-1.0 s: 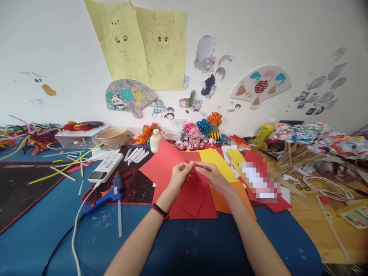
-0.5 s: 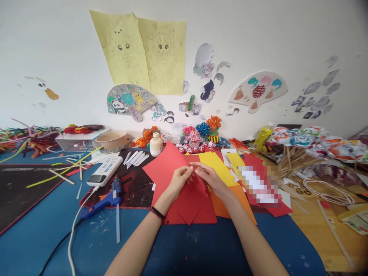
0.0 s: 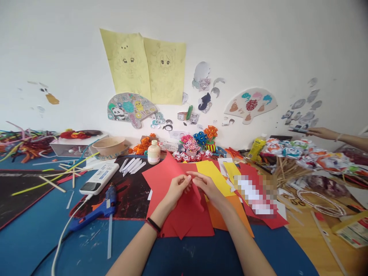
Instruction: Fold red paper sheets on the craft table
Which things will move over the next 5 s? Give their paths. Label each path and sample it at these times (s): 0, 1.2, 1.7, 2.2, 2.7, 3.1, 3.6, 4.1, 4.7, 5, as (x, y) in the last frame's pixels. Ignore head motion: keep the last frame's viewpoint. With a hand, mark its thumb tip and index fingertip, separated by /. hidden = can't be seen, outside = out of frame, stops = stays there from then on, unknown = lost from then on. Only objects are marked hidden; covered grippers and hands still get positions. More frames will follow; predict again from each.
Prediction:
red paper sheet: (174, 190) (172, 191) (173, 193) (173, 193) (173, 193) (176, 194) (178, 196) (168, 193) (163, 194) (169, 193)
left hand: (191, 176)/(190, 185) (192, 175)/(190, 187) (193, 176)/(194, 184) (193, 176)/(195, 184) (198, 181)/(196, 186) (211, 196)/(205, 191) (209, 194)/(205, 192) (195, 176)/(194, 182) (193, 174)/(190, 183) (192, 173)/(193, 170)
right hand: (193, 179)/(188, 173) (193, 180)/(188, 169) (192, 180)/(190, 167) (192, 180)/(189, 167) (197, 175)/(193, 166) (201, 173)/(197, 171) (203, 174)/(197, 174) (193, 179)/(192, 167) (194, 185)/(190, 175) (201, 181)/(197, 180)

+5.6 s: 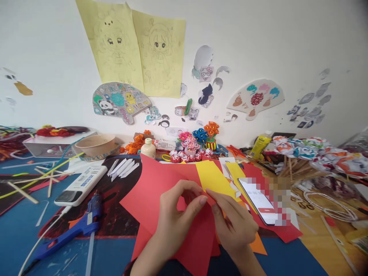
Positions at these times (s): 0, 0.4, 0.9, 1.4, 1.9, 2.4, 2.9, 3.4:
red paper sheet: (168, 206) (167, 206) (166, 207) (197, 199) (177, 158) (187, 168) (206, 189) (206, 191)
left hand: (204, 196)/(202, 195) (205, 197)/(202, 195) (203, 195)/(201, 195) (157, 168)/(145, 153) (132, 163)/(132, 164) (140, 171)/(138, 175) (153, 193)/(153, 195) (150, 195)/(160, 204)
right hand: (216, 201)/(207, 191) (213, 203)/(206, 194) (209, 205)/(202, 199) (246, 178)/(241, 183) (213, 186)/(211, 182) (221, 176)/(222, 176) (252, 179)/(253, 179) (251, 181)/(258, 177)

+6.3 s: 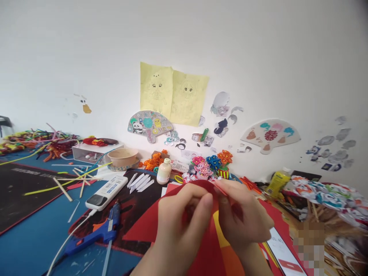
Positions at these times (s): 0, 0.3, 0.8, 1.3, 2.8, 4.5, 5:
red paper sheet: (178, 211) (190, 208) (180, 208) (179, 210) (185, 207) (212, 206) (203, 225)
left hand: (208, 197)/(211, 211) (245, 186)/(245, 213) (235, 185)/(235, 205) (238, 191)/(238, 214) (240, 194)/(240, 214) (174, 170)/(173, 173) (168, 210)/(167, 208)
right hand: (222, 190)/(217, 183) (238, 192)/(234, 185) (231, 192)/(225, 186) (232, 194)/(223, 184) (233, 199)/(238, 186) unknown

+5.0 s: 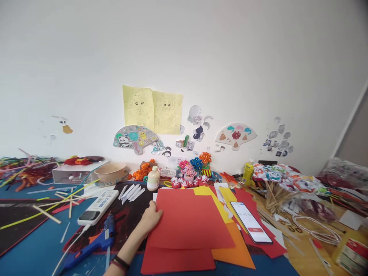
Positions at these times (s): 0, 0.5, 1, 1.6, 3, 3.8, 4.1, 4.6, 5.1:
red paper sheet: (190, 216) (185, 214) (183, 208) (184, 213) stops
left hand: (159, 210)/(158, 209) (155, 204)/(156, 204) (161, 220)/(183, 210) (174, 230)/(185, 221) (173, 223)/(183, 212) (173, 223)/(183, 213) unknown

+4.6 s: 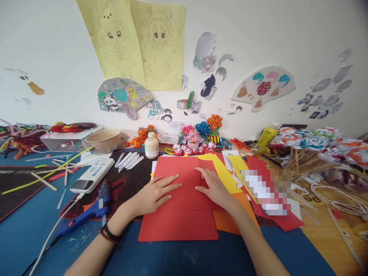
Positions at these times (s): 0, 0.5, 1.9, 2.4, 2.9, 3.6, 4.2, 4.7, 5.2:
left hand: (171, 196)/(183, 185) (171, 196)/(183, 185) (159, 200)/(168, 184) (159, 201)/(168, 184) unknown

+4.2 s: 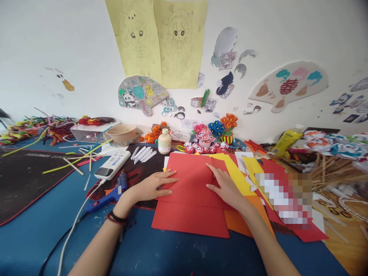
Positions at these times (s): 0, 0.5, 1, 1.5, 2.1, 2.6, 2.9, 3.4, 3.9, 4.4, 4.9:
left hand: (172, 193)/(180, 180) (170, 196)/(179, 180) (163, 200)/(170, 182) (162, 201)/(153, 201) (162, 198)/(155, 202) (160, 197)/(155, 203) (160, 197)/(155, 203) (161, 196)/(154, 204) (160, 197)/(154, 204) (155, 197)/(151, 203) (159, 192)/(153, 203)

